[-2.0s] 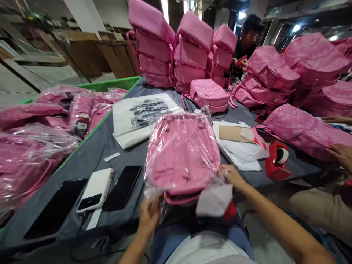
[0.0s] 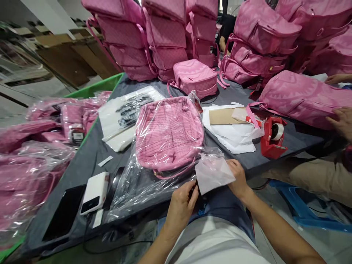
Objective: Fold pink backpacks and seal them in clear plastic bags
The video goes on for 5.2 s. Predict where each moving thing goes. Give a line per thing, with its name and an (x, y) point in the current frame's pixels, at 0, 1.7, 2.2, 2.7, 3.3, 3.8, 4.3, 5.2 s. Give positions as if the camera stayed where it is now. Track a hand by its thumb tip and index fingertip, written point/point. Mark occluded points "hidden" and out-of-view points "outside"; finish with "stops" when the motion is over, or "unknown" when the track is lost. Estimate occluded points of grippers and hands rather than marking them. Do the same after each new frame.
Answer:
clear plastic bag: (164, 152) (164, 152) (164, 152) (164, 152) (164, 152) (164, 152) (164, 152) (171, 138)
white tissue wrap with red tag: (214, 174) (224, 172) (235, 169) (230, 181) (216, 185) (215, 187) (217, 192) (202, 139)
left hand: (196, 185)/(200, 185) (198, 176)/(198, 166) (212, 181)/(219, 173) (214, 177)/(216, 180) (206, 183)/(212, 183) (212, 188)/(210, 188) (213, 188)/(214, 187) (208, 141)/(214, 136)

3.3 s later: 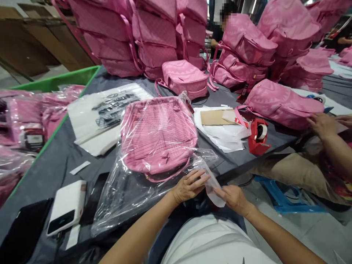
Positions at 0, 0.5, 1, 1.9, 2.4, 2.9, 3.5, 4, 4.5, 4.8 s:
clear plastic bag: (154, 153) (154, 153) (154, 153) (166, 141) (167, 155) (164, 152) (172, 151) (165, 157) (178, 152) (177, 153)
white tissue wrap with red tag: (212, 185) (210, 187) (213, 192) (197, 140) hidden hidden hidden hidden hidden hidden
left hand: (201, 184)/(208, 183) (208, 188)/(206, 189) (208, 188)/(209, 187) (203, 142)/(208, 137) unknown
right hand: (223, 191)/(213, 187) (223, 197)/(215, 188) (218, 205)/(215, 207) (228, 127)/(221, 127) (218, 160)/(215, 149) (223, 173)/(224, 177) (231, 156)/(236, 158) (237, 172)/(242, 178) (229, 161)/(231, 166) (220, 159)/(228, 164)

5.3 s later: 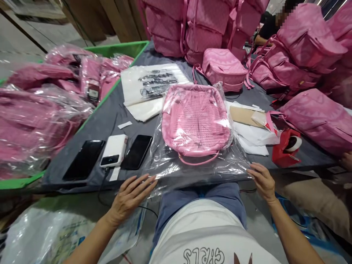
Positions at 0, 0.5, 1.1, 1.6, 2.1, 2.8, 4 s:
clear plastic bag: (196, 138) (197, 131) (197, 129) stops
left hand: (148, 190)/(152, 185) (147, 154)/(151, 161) (200, 154)/(193, 154) (201, 149)/(192, 151) (202, 151)/(191, 154) (204, 150)/(192, 153) (196, 151)/(193, 153)
right hand: (251, 173)/(249, 171) (247, 142)/(243, 149) (250, 143)/(244, 148) (246, 143)/(243, 146) (301, 153)/(300, 161) (286, 158)/(289, 171) (215, 164)/(206, 153)

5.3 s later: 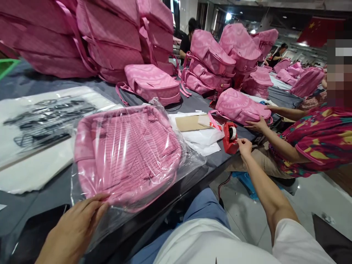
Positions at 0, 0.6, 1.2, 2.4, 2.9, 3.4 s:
pink backpack: hidden (131, 154) (132, 152) (142, 148) (152, 151) hidden
clear plastic bag: hidden (133, 160) (134, 157) (145, 154) (153, 154) hidden
right hand: (237, 138)/(239, 144) (166, 174)/(175, 174) (129, 179)/(133, 176) (190, 162)/(192, 150) unknown

